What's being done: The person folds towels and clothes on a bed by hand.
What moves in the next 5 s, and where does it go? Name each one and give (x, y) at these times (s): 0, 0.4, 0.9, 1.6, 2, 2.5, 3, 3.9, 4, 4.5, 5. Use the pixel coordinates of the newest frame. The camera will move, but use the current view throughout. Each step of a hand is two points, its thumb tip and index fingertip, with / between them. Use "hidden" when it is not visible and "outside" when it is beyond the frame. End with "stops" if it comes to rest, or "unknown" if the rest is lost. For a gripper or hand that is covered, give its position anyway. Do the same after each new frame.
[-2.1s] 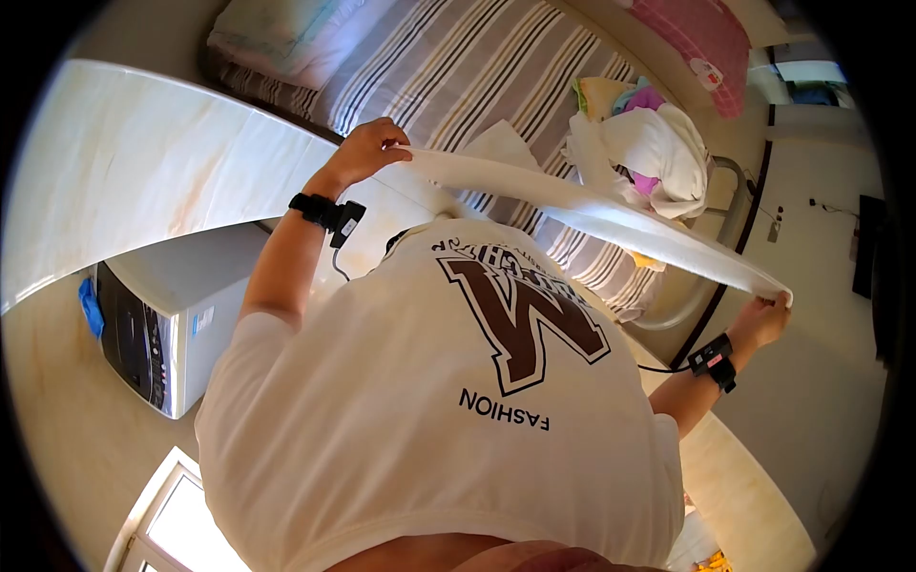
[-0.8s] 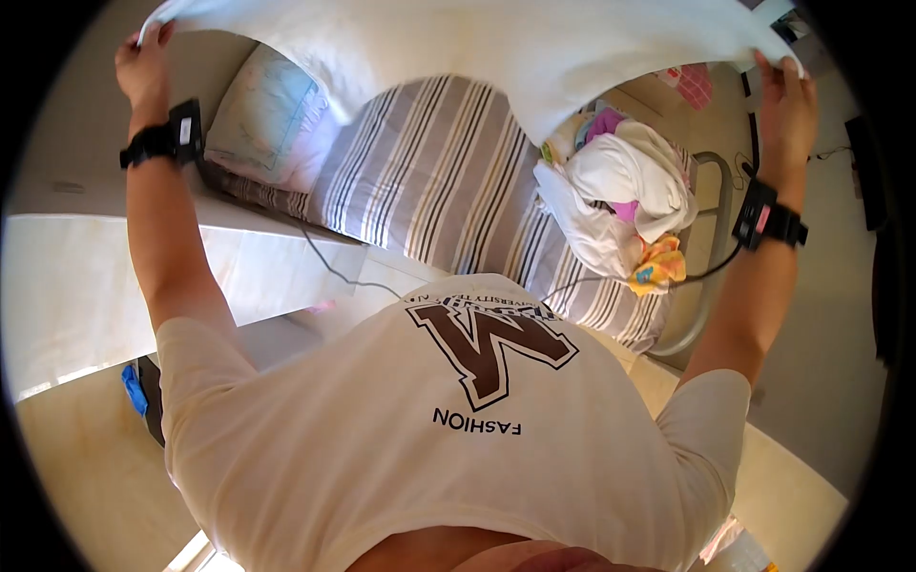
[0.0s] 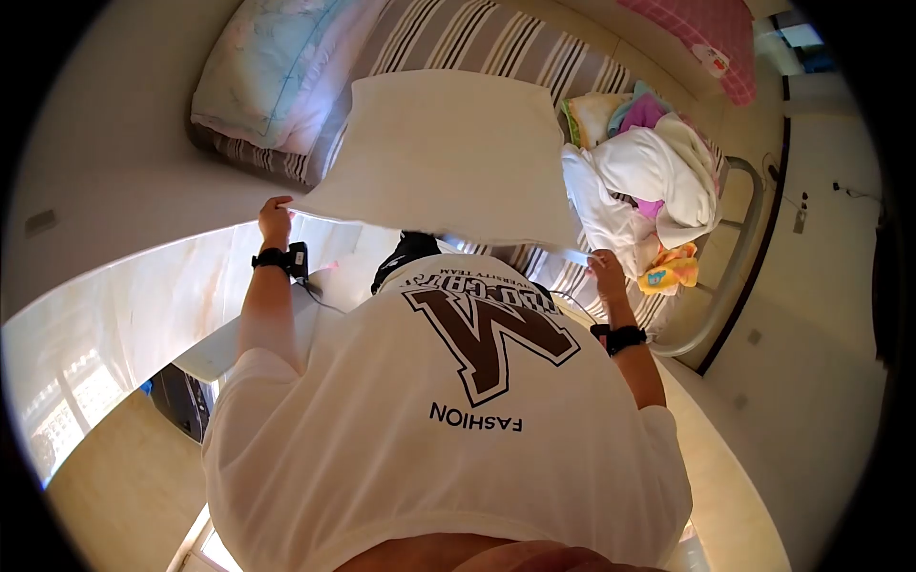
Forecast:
white towel with faint yellow stain: (451, 154) (427, 89) (490, 131) (493, 158) (493, 165) (469, 203) (445, 63) (451, 160) stops
left hand: (280, 210)/(290, 198) (486, 155)/(511, 148) (508, 196)/(500, 186) (474, 214)/(468, 216) (388, 184)/(388, 182) (324, 222)/(335, 221) (185, 42)/(192, 34) (304, 222)/(313, 221) (302, 216)/(309, 219) (304, 229)/(308, 226) (289, 220)/(292, 216)
right hand: (588, 259)/(589, 255) (494, 169)/(486, 143) (511, 203)/(508, 189) (509, 247)/(513, 204) (564, 266)/(564, 254) (596, 307)/(605, 309) (774, 174)/(774, 164) (573, 267)/(575, 263) (572, 271)/(575, 264) (579, 284)/(576, 278) (572, 279)/(571, 274)

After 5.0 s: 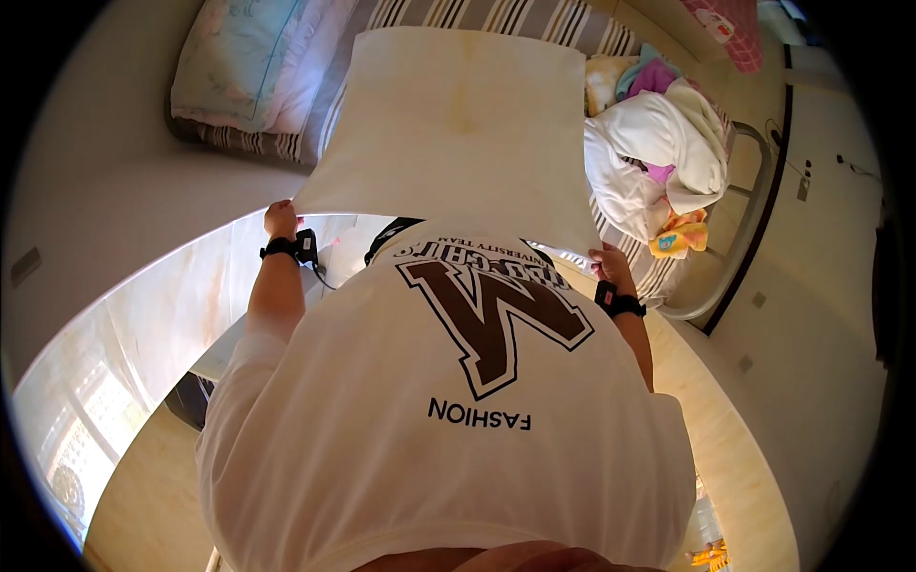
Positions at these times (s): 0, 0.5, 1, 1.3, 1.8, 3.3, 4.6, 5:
white towel with faint yellow stain: (458, 129) (454, 155) (454, 115) (448, 105) (449, 96) (451, 118) (440, 117) (436, 111)
left hand: (288, 206)/(290, 201) (290, 259)/(288, 252) (315, 139)/(313, 131) (322, 84)/(324, 80) (339, 61)/(338, 60) (451, 75)/(451, 70) (358, 78)/(353, 73) (352, 67)/(349, 54)
right hand: (591, 249)/(589, 243) (566, 296)/(568, 299) (596, 144)/(595, 141) (590, 98)/(588, 96) (583, 73)/(586, 74) (552, 103)/(556, 107) (563, 100)/(570, 104) (563, 99)/(571, 103)

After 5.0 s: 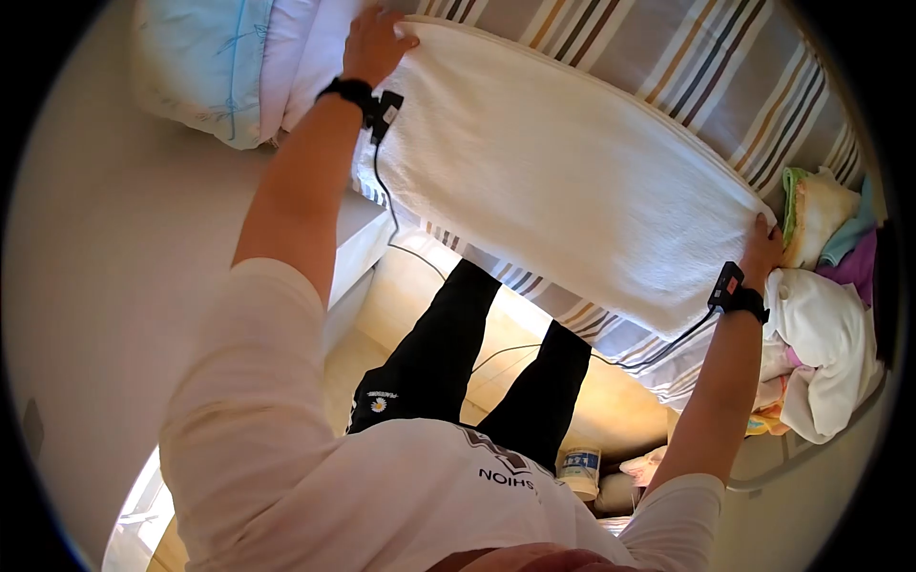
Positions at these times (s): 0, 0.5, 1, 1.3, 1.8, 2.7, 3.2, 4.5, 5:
white towel with faint yellow stain: (558, 169) (540, 162) (560, 164) (582, 184) (606, 191) (603, 181) (577, 167) (578, 183) (588, 186)
left hand: (407, 43)/(400, 16) (368, 159)/(361, 164) (399, 125)/(383, 100) (507, 115)/(511, 70) (597, 194)/(613, 157) (584, 67)/(578, 57) (479, 54)/(461, 20) (428, 155)/(402, 126) (395, 135)/(374, 124)
right hand: (759, 214)/(763, 217) (676, 316)/(690, 319) (664, 319)/(679, 315) (671, 341)/(685, 340) (629, 217)/(651, 186) (723, 208)/(755, 202) (722, 207)/(754, 200) (607, 202)/(638, 181) (685, 317)/(717, 313)

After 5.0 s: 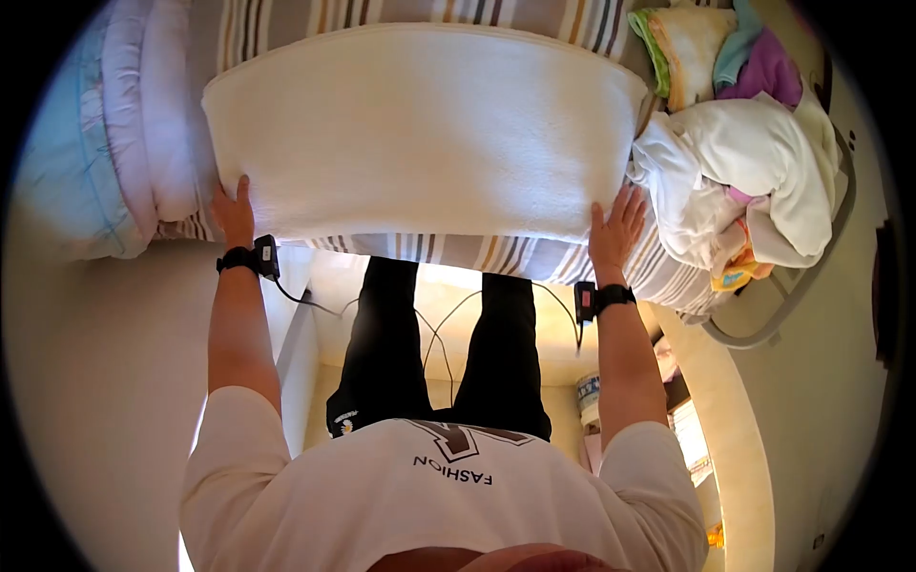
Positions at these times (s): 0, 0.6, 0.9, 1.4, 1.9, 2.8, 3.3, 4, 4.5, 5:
white towel with faint yellow stain: (426, 132) (480, 128) (478, 130) (484, 126) (485, 126) (425, 120) (415, 126) (389, 135) (400, 136) (415, 135)
left hand: (246, 179)/(228, 178) (457, 189)/(429, 139) (478, 186)/(453, 146) (445, 101)/(414, 63) (480, 152)/(455, 106) (420, 198)/(415, 176) (378, 187)/(348, 174) (360, 205)/(346, 200) (350, 190)/(332, 179) (370, 193)/(332, 175)
right hand: (596, 206)/(627, 186) (536, 184)/(540, 161) (522, 172)/(520, 158) (513, 178)/(515, 156) (517, 178)/(520, 158) (413, 268)/(404, 229) (445, 110)/(441, 85) (407, 52)/(398, 37) (347, 54)/(342, 35) (358, 56)/(371, 21)

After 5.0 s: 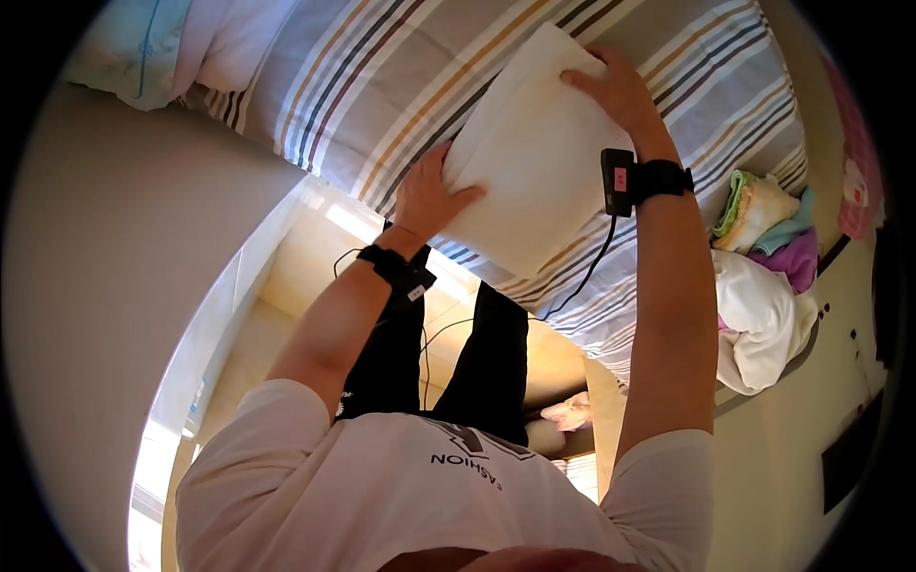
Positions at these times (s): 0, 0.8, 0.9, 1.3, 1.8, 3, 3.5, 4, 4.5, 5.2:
white towel with faint yellow stain: (532, 154) (540, 180) (540, 181) (530, 176) (532, 169) (505, 127) (357, 73) stops
plain white towel: (724, 303) (724, 303) (724, 303) (724, 303) (724, 303) (724, 303) (724, 303) (704, 396) (654, 551) outside
left hand: (478, 189)/(446, 146) (463, 237)/(471, 210) (450, 194)/(435, 162) (462, 94)/(436, 89) (526, 138)/(528, 95) (361, 142)/(345, 120) (314, 155)/(319, 150) (440, 252)/(420, 217) (637, 493)/(645, 490) outside
right hand: (569, 70)/(590, 46) (605, 271)/(617, 248) (618, 256)/(630, 237) (615, 199)/(631, 191) (570, 167)/(596, 140) (623, 214)/(654, 186) (628, 261)/(659, 255) (639, 331)/(645, 318) (636, 498)/(651, 494) outside

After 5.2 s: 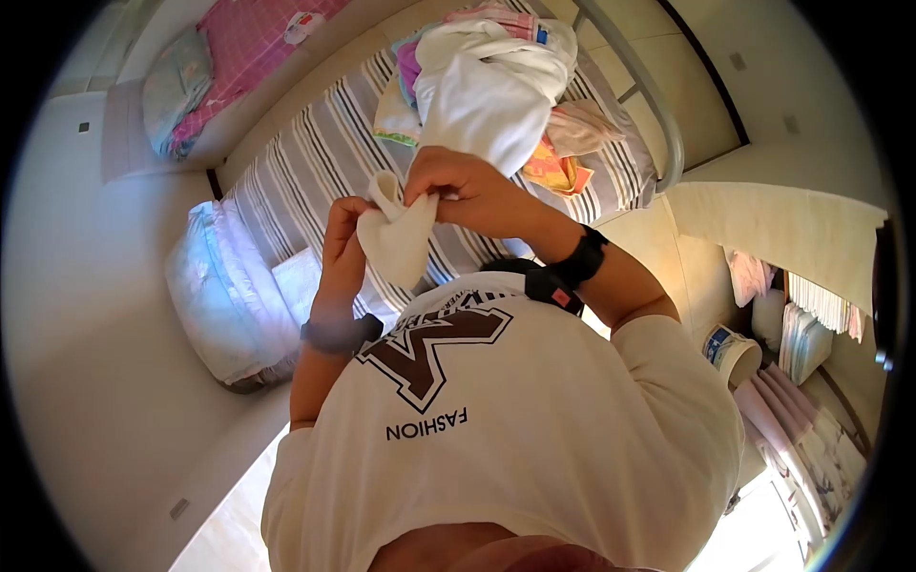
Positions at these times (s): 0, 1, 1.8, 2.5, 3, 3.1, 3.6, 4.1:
plain white towel: (398, 236) (334, 260) (375, 224) (304, 238) (261, 257) (269, 248) (294, 239) (328, 260)
left hand: (372, 225)/(372, 200) (311, 260)/(311, 246) (329, 235)/(326, 216) (188, 321)/(182, 311) (146, 359)/(145, 354) (158, 346)/(156, 347) (175, 345)/(171, 345) (304, 255)/(273, 224)
right hand: (430, 210)/(410, 201) (343, 234)/(325, 221) (334, 205)/(307, 187) (422, 125)/(412, 112) (465, 6)/outside (456, 8)/(433, 0) outside (256, 251)/(252, 230)

